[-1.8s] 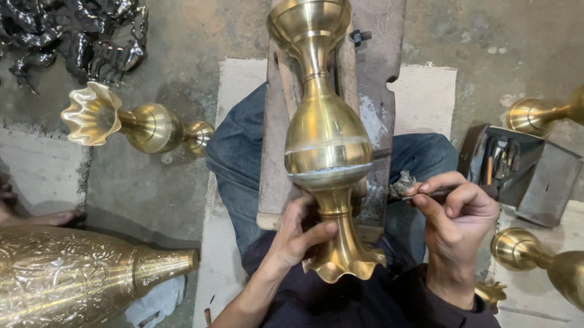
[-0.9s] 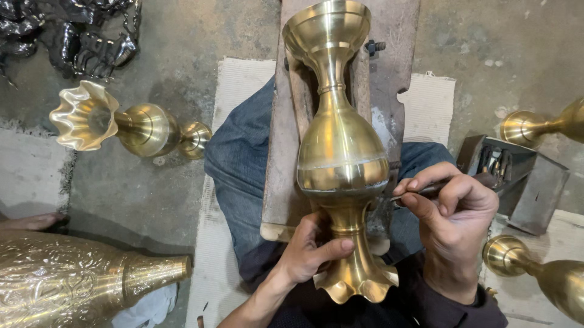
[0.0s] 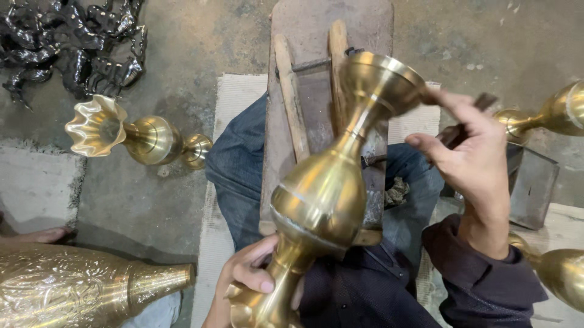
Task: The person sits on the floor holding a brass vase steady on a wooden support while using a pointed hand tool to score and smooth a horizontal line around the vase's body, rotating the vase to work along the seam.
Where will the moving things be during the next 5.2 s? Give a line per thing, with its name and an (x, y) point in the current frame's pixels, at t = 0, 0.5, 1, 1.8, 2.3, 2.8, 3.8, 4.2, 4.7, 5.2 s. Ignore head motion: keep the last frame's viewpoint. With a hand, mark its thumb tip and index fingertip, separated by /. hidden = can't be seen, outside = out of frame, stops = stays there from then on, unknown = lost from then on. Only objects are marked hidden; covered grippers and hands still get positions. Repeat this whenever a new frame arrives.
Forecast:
brass vase with fluted rim: (321, 196) (311, 189) (310, 154) (325, 129) (322, 127) (324, 133) (329, 130) stops
pointed scriber with dark handle: (459, 130) (481, 201) (435, 261) (381, 255) (428, 253) (393, 126) (386, 132) (387, 129) (389, 131) (388, 136)
left hand: (264, 276)/(308, 265) (230, 177)/(255, 232) (237, 93)/(262, 85) (289, 110)/(265, 85) (347, 204)/(328, 186) (339, 201)/(327, 184) stops
right hand: (417, 139)/(434, 99) (449, 189)/(459, 176) (399, 262)/(401, 258) (342, 262)/(342, 268) (406, 259)/(404, 225) (357, 132)/(368, 126) (345, 130)/(357, 142) (346, 127)/(358, 140) (349, 129)/(361, 143) (349, 134)/(362, 147)

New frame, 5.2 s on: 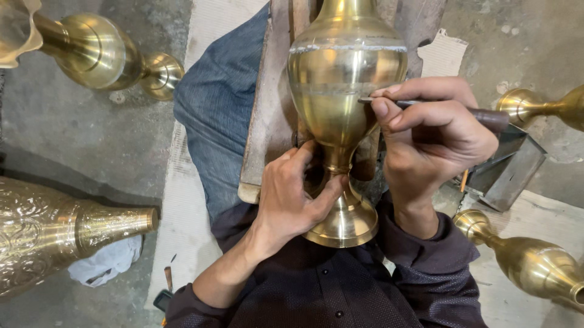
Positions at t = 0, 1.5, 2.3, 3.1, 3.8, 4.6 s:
pointed scriber with dark handle: (434, 109) (432, 131) (427, 144) (450, 148) (438, 170) (429, 167)
left hand: (342, 178)/(327, 147) (346, 179)/(328, 149) (346, 181)/(328, 149) (347, 180)/(328, 161) (350, 179)/(327, 167) (358, 176)/(331, 162)
right hand: (379, 96)/(394, 118) (376, 117)/(394, 141) (371, 133)/(386, 154) (413, 145)/(431, 162) (423, 167)/(434, 175) (415, 139)/(421, 142)

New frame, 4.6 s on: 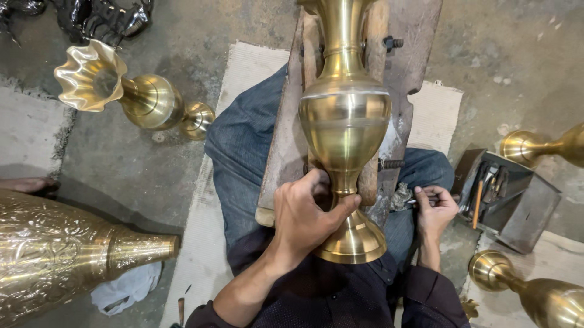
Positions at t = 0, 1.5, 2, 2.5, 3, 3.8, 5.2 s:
brass vase with fluted rim: (345, 118) (337, 119) (331, 119) (334, 120) (341, 115) (343, 107) (339, 114)
left hand: (357, 198)/(334, 187) (359, 197)/(338, 185) (354, 194)/(331, 186) (353, 196)/(335, 187) (346, 189)/(347, 176) (348, 191)/(332, 168) (347, 194)/(334, 175)

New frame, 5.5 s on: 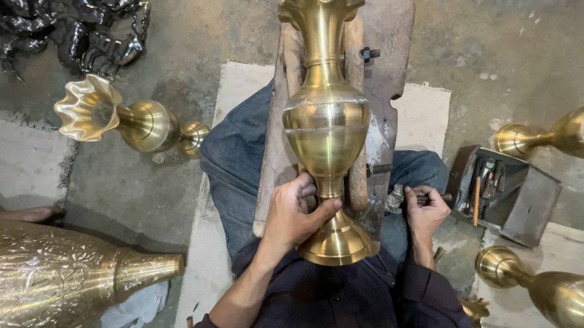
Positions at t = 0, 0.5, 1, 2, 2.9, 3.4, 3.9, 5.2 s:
brass vase with fluted rim: (326, 126) (326, 125) (329, 127) (324, 126) (307, 116) (172, 57) (216, 43) (205, 54)
pointed scriber with dark handle: (424, 199) (424, 198) (422, 196) (423, 198) (422, 200) (421, 192) (416, 182) (419, 190)
left hand: (340, 202)/(328, 183) (338, 201)/(329, 182) (343, 204)/(324, 187) (329, 208)/(315, 186) (304, 200)/(300, 168) (222, 58)/(217, 59) (234, 29)/(217, 21) (195, 116)/(170, 115)
right hand: (407, 175)/(413, 180) (407, 175)/(413, 179) (405, 174)/(411, 178) (405, 175)/(412, 178) (407, 175)/(413, 178) (404, 167)/(411, 171) (398, 158)/(405, 160) (404, 167)/(407, 170)

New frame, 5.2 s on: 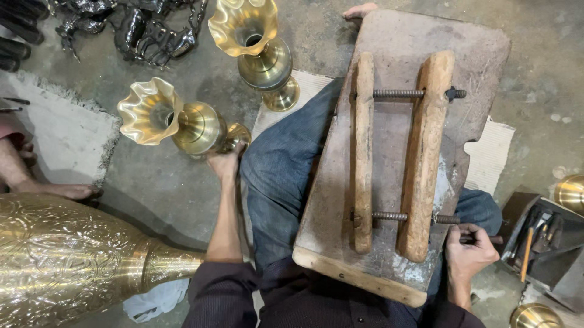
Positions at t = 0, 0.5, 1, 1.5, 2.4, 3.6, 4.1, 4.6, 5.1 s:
brass vase with fluted rim: (198, 128) (158, 147) (369, 196) (393, 179) (393, 180) (412, 205) (418, 202) (407, 190) (407, 183)
pointed scriber with dark handle: (473, 240) (471, 239) (473, 246) (476, 248) (478, 255) hidden hidden hidden hidden
black metal dividers: hidden hidden hidden hidden hidden hidden (467, 293) (524, 256) (504, 244)
left hand: (245, 126)/(219, 121) (203, 154)/(162, 138) (361, 276)/(370, 247) (407, 252)/(405, 225) (402, 270)/(391, 224) (417, 241)/(366, 170) (428, 231)/(398, 165) (422, 234)/(420, 218) (413, 238)/(440, 215)
right hand: (458, 211)/(461, 215) (456, 210)/(461, 217) (460, 218)/(466, 223) (463, 219)/(470, 225) (473, 230)/(481, 226) (399, 302)/(425, 278) (455, 301)/(467, 288) (510, 270)/(553, 238) (488, 262)/(521, 224)

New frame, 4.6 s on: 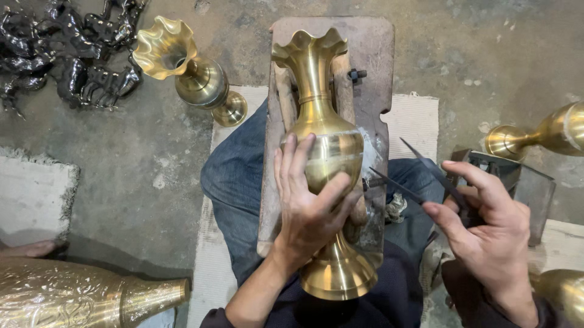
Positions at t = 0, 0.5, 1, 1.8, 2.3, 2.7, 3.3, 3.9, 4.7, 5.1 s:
black metal dividers: (436, 189) (416, 182) (422, 179) (405, 185) (406, 183) (375, 174) (373, 181) (370, 181) (392, 183) (377, 173)
left hand: (358, 194)/(347, 178) (352, 200)/(361, 171) (354, 204)/(360, 174) (348, 205)/(353, 175) (350, 205)/(353, 175) (353, 201)/(282, 154) (359, 204)/(276, 145) (356, 206)/(275, 144) (351, 205)/(277, 144) (352, 207)/(279, 146)
right hand: (430, 204)/(452, 167) (409, 201)/(423, 161) (428, 175)/(432, 159) (399, 204)/(405, 164) (399, 201)/(404, 158) (410, 204)/(390, 171) (414, 233)/(379, 177) (404, 233)/(374, 181) (380, 211)/(384, 185) (426, 187)/(384, 162)

